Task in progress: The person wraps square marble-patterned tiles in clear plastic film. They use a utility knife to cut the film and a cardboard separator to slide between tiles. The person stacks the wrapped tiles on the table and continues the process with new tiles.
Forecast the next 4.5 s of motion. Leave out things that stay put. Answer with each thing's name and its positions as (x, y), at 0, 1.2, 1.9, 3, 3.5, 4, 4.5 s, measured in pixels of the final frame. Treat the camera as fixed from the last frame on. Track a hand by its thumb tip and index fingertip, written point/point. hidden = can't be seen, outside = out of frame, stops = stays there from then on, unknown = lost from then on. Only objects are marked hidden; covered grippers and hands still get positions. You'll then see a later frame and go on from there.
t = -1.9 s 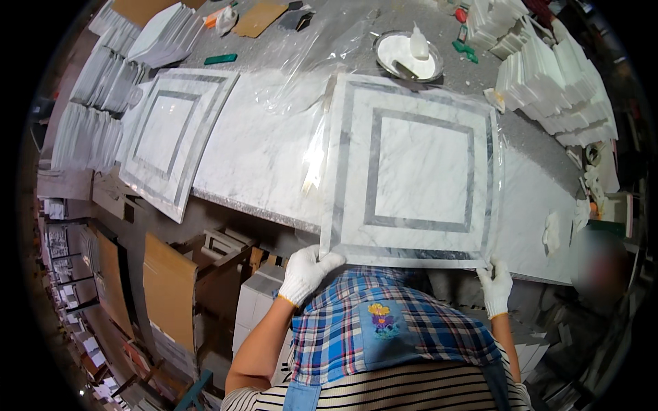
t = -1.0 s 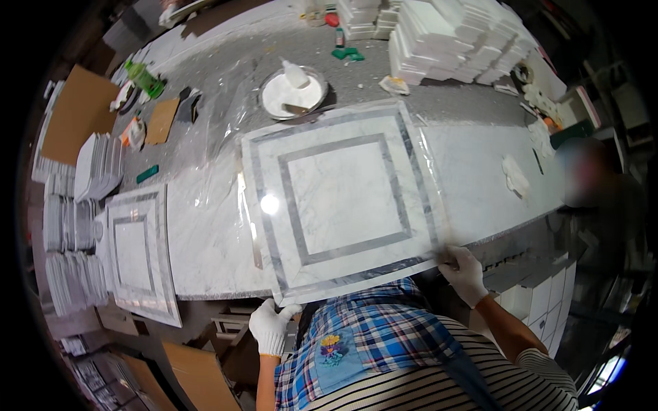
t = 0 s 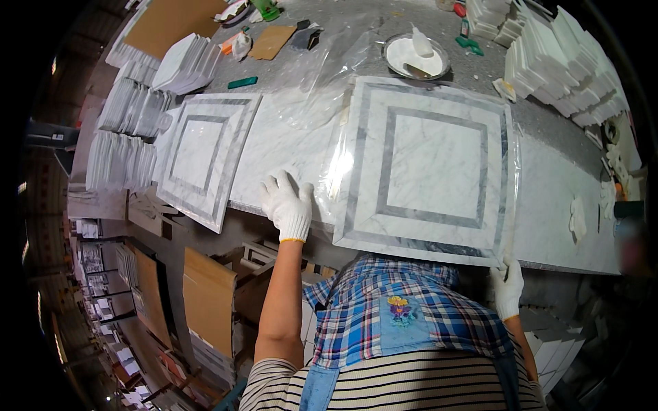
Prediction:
utility knife blade: hidden (336, 180) (301, 177) (275, 185) (440, 226) (508, 240) (536, 167)
left hand: (308, 186)/(285, 176) (342, 236)/(337, 228) (325, 228)/(309, 195) (263, 204)/(265, 187) (412, 243)/(418, 213) (459, 269)/(459, 251) (398, 255)/(394, 257)
right hand: (495, 270)/(505, 256) (497, 266)/(507, 255) (495, 269)/(505, 256) (495, 272)/(503, 260) (456, 267)/(455, 242) (501, 246)/(490, 243) (528, 175)/(528, 162)

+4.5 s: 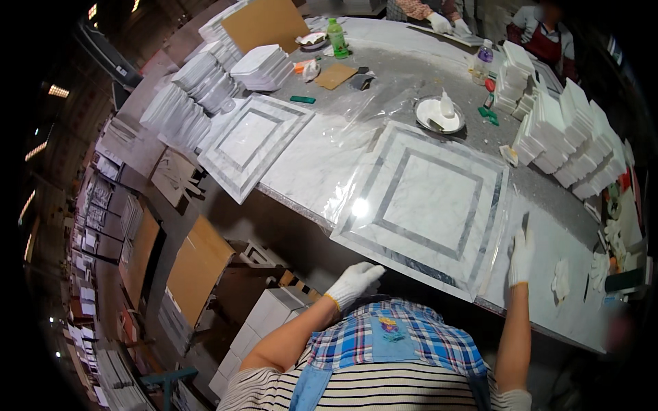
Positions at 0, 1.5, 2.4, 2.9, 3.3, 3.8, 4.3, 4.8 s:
square marble tile with grey borders in clear film: (430, 201) (418, 196) (415, 181) (411, 179) (408, 171) (406, 164) (406, 158) (405, 155)
left hand: (382, 270)/(379, 276) (334, 208)/(336, 217) (346, 202)/(345, 209) (376, 284)/(375, 279) (345, 255)/(342, 255) (343, 242)/(333, 243) (338, 234)/(327, 237) (333, 220)/(322, 224)
right hand: (516, 228)/(519, 219) (497, 178)/(501, 178) (499, 193)/(505, 191) (497, 196)/(504, 193) (487, 212)/(495, 210) (486, 219)/(492, 219) (486, 223)/(493, 223) (481, 226)/(489, 226)

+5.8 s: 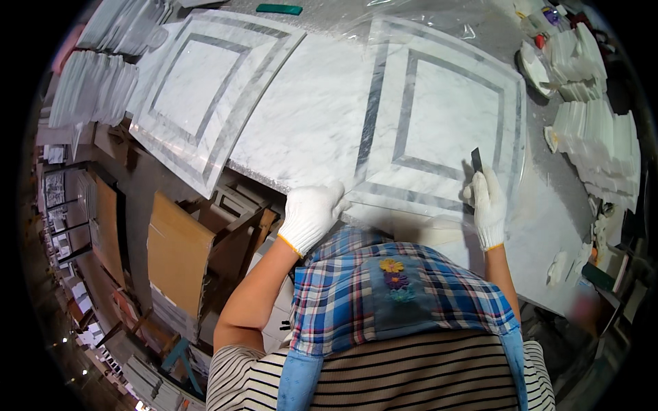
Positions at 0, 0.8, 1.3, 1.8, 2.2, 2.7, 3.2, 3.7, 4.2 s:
square marble tile with grey borders in clear film: (452, 113) (448, 119) (440, 123) (437, 125) (439, 122) (443, 123) (439, 123) (435, 120) (431, 119)
utility knife blade: (477, 162) (461, 160) (424, 182) (417, 190) (430, 180) (454, 185) (461, 174) (443, 184) (439, 207)
left hand: (350, 203)/(332, 198) (343, 204)/(326, 201) (335, 207)/(316, 203) (334, 207)/(314, 204) (336, 205)/(316, 201) (338, 207)/(319, 203) (337, 207)/(318, 203) (330, 207)/(313, 202) (328, 204)/(309, 198)
right hand: (477, 175)/(472, 166) (470, 168)/(464, 163) (434, 192)/(435, 183) (428, 200)/(426, 187) (442, 193)/(441, 174) (470, 194)/(465, 184) (473, 191)/(471, 184) (455, 195)/(460, 189) (445, 218)/(452, 211)

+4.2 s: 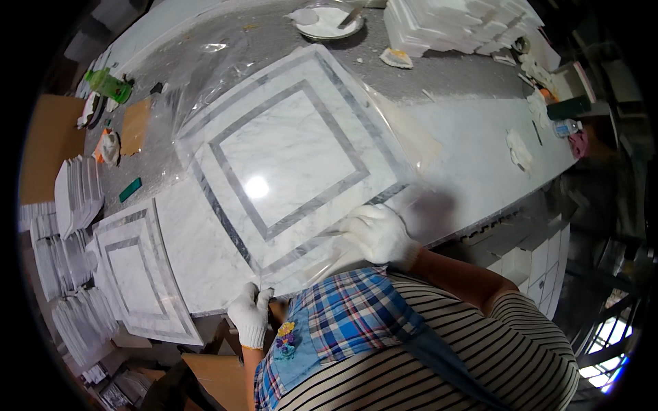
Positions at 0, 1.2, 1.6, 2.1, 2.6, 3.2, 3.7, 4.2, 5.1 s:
square marble tile with grey borders in clear film: (286, 156) (284, 152) (287, 151) (285, 155) (285, 153) (298, 182) (308, 200) (305, 193) (309, 177)
utility knife blade: (333, 233) (443, 159) (447, 163) (453, 171) stops
cream cardboard separator sheet: (413, 139) (413, 139) (413, 139) (413, 139) (413, 139) (413, 139) (413, 139) (394, 127) (417, 137)
left hand: (269, 290)/(257, 296) (267, 285)/(254, 290) (267, 283)/(254, 286) (270, 280)/(256, 282) (264, 254)/(252, 268) (282, 284)/(274, 299) (301, 305)/(295, 309) (299, 299)/(299, 297) (317, 281)/(314, 286)
right hand: (346, 237)/(345, 227) (450, 171)/(454, 166) (445, 175)/(452, 160) (390, 171)/(398, 154) (391, 165)/(404, 154) (401, 185)/(414, 169) (416, 195)/(421, 170) (408, 128)/(412, 116) (403, 110)/(405, 109)

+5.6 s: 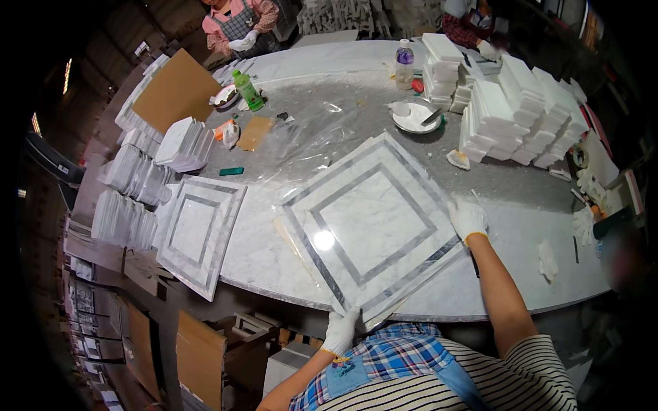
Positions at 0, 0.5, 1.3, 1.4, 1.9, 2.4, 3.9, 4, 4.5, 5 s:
square marble tile with grey borders in clear film: (370, 221) (366, 226) (349, 234) (348, 234) (353, 235) (354, 235) (342, 257) (341, 257) (343, 245) (337, 241)
utility knife blade: (476, 266) (480, 262) (486, 256) (497, 258) (499, 265) stops
cream cardboard separator sheet: (378, 314) (378, 314) (378, 314) (378, 314) hidden hidden (371, 177) (375, 179) (281, 189) (281, 198)
left hand: (355, 308)/(344, 313) (334, 315)/(335, 310) (304, 317)/(306, 317) (305, 317)/(305, 318) (327, 332)/(302, 310) (330, 330)/(303, 320) (294, 344)/(281, 325) (289, 340)/(275, 325) (266, 299)/(257, 302) (285, 310)/(285, 311)
right hand: (449, 205)/(458, 204) (444, 218)/(455, 219) (472, 275)/(477, 263) (482, 272)/(490, 260) (440, 240)/(444, 237) (438, 235)/(445, 238) (424, 295)/(432, 281) (417, 298)/(427, 283) (425, 306)/(431, 297) (434, 180)/(432, 169)

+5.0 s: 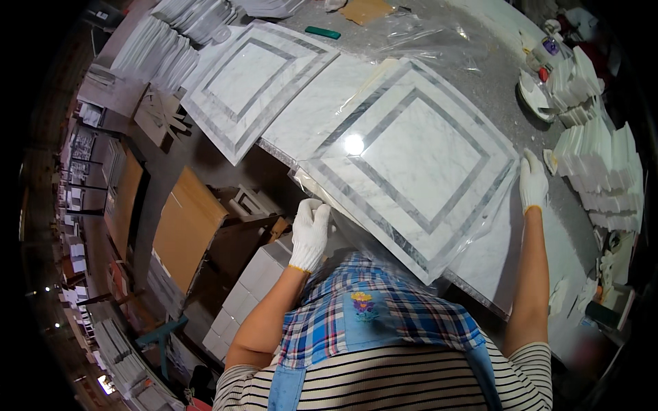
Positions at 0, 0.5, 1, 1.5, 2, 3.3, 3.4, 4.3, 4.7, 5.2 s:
square marble tile with grey borders in clear film: (422, 159) (418, 157) (426, 160) (427, 153) (422, 147) (443, 153) stops
utility knife blade: (533, 272) (533, 272) (533, 272) (533, 272) (533, 272) (533, 272) (537, 264) (524, 276) (503, 289) (526, 230)
cream cardboard separator sheet: (376, 82) (373, 79) (387, 82) (400, 68) (440, 68) (463, 78) stops
left hand: (325, 207)/(323, 207) (328, 190)/(325, 202) (337, 189)/(333, 198) (326, 162)/(322, 171) (331, 115)/(323, 102) (462, 250)/(485, 233) (463, 248)/(485, 230) (476, 240)/(497, 217) (475, 263)/(497, 252) (481, 280)/(485, 276)
right hand: (526, 161)/(527, 150) (517, 155)/(513, 146) (525, 161)/(521, 151) (523, 175)/(518, 166) (510, 220)/(507, 211) (513, 269)/(518, 260) (518, 279)/(528, 269) (507, 295)/(517, 285) (492, 308)/(499, 299) (522, 235)/(522, 229)

